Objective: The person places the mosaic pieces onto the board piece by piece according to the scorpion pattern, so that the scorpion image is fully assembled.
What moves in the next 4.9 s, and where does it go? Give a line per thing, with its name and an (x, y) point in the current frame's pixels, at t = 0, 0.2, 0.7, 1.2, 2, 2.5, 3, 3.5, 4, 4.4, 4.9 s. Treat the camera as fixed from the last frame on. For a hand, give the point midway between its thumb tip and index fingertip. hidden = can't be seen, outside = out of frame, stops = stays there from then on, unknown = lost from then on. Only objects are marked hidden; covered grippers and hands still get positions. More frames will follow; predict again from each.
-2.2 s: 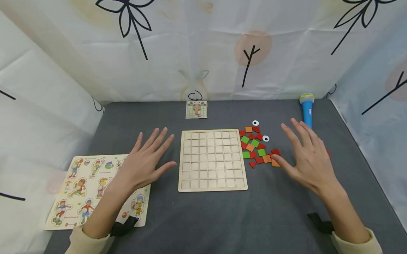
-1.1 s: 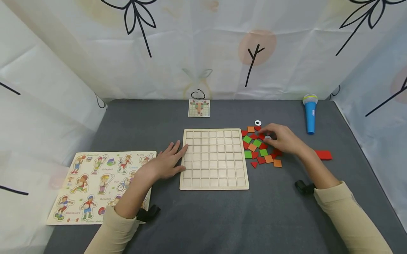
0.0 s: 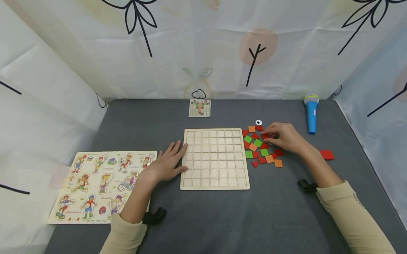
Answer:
red quarter-circle tile: (265, 136) (265, 136) (247, 139) (238, 139) stops
green square tile: (258, 143) (258, 143) (258, 143) (258, 143) (258, 143) (258, 143) (257, 143) (255, 141) (240, 139) (231, 140) (229, 141)
right hand: (263, 139) (262, 138) (245, 140) (235, 142) (247, 137) (258, 138) (258, 144) (255, 142) (240, 141) (231, 141) (228, 143)

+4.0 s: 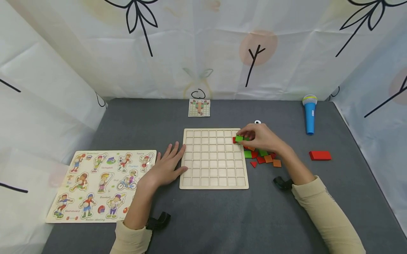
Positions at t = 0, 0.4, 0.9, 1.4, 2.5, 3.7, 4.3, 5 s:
green square tile: (239, 139) (230, 140) stops
red quarter-circle tile: (244, 133) (244, 133) (244, 133) (244, 133) (245, 131) (228, 134) stops
right hand: (239, 140) (230, 141) (227, 142) (238, 135) (244, 133) (226, 134) (228, 135) (243, 127)

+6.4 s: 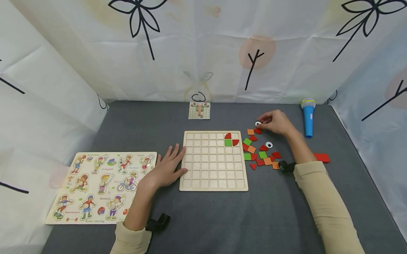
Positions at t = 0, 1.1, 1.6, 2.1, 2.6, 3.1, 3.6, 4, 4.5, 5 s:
round white eye tile: (258, 123) (238, 128) (223, 133) (221, 136) stops
right hand: (257, 124) (238, 131) (222, 136) (218, 137) (218, 137) (221, 136) (239, 134) (252, 135) (257, 133) (258, 133)

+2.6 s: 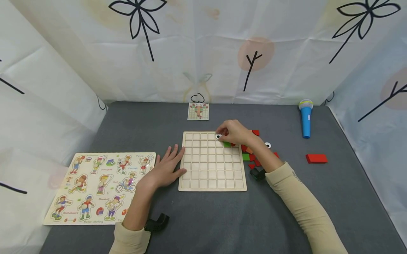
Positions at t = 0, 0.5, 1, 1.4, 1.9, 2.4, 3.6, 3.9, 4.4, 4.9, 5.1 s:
red quarter-circle tile: (256, 132) (256, 132) (256, 132) (256, 132) (256, 131) (257, 132) (226, 138) (222, 142) (218, 143) stops
right hand: (217, 137) (220, 136) (237, 134) (250, 136) (256, 133) (257, 133) (227, 142) (221, 145) (219, 144) (225, 143) (232, 143)

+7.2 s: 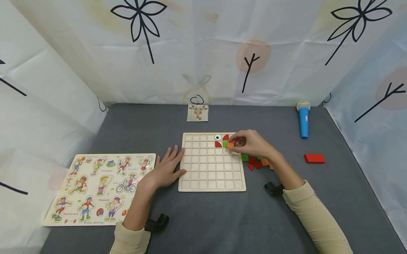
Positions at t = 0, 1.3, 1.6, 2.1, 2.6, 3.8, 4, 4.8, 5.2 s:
orange square tile: (230, 145) (211, 144) stops
red quarter-circle tile: hidden hidden hidden hidden (250, 140) (246, 137) (239, 138) (208, 142) (203, 144)
right hand: (230, 148) (209, 146) (215, 142) (238, 138) (251, 140) (245, 139) (238, 139) (207, 144) (202, 146)

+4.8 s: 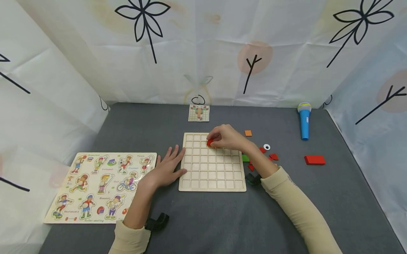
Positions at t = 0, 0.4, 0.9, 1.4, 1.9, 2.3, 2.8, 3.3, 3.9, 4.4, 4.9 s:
green square tile: (246, 144) (246, 144) (246, 144) (246, 144) (246, 144) (246, 144) (246, 144) (245, 143) (247, 143) (249, 143) (227, 141)
right hand: (208, 144) (203, 146) (201, 146) (206, 145) (220, 145) (238, 147) (247, 149) (245, 143) (247, 144) (248, 145) (227, 143)

